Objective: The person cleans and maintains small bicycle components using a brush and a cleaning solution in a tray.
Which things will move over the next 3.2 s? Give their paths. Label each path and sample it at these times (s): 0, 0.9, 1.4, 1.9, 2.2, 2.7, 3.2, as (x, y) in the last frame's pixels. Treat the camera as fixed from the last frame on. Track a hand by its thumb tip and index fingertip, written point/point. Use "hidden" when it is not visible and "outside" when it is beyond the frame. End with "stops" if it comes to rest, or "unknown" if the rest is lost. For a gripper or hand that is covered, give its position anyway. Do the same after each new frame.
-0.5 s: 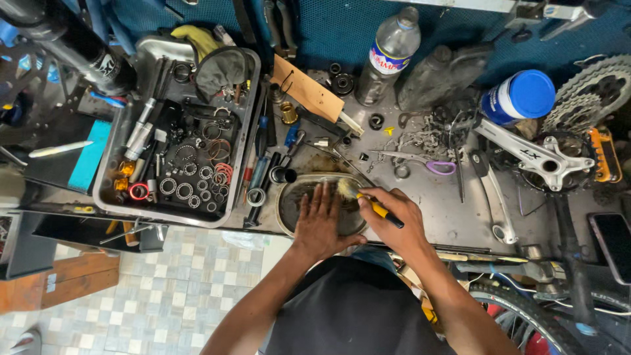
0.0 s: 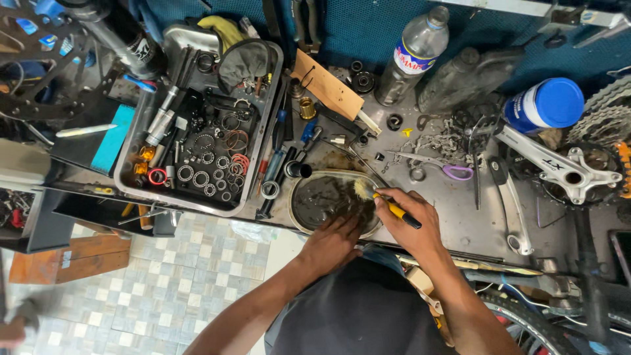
yellow and black handled brush: (390, 206) (384, 207) (376, 208) (375, 205) (371, 205) (359, 209) (377, 208)
left hand: (361, 256)/(360, 223) (315, 242)/(321, 228) (320, 203)/(323, 198) (325, 199)/(326, 185) (320, 193)/(322, 181) (321, 194)/(324, 185) (321, 197)/(325, 189)
right hand: (377, 202)/(380, 190) (372, 205)/(374, 193) (367, 211)/(368, 196) (359, 204)/(357, 191) (356, 204)/(355, 192) (348, 209)/(347, 195) (364, 209)/(365, 195)

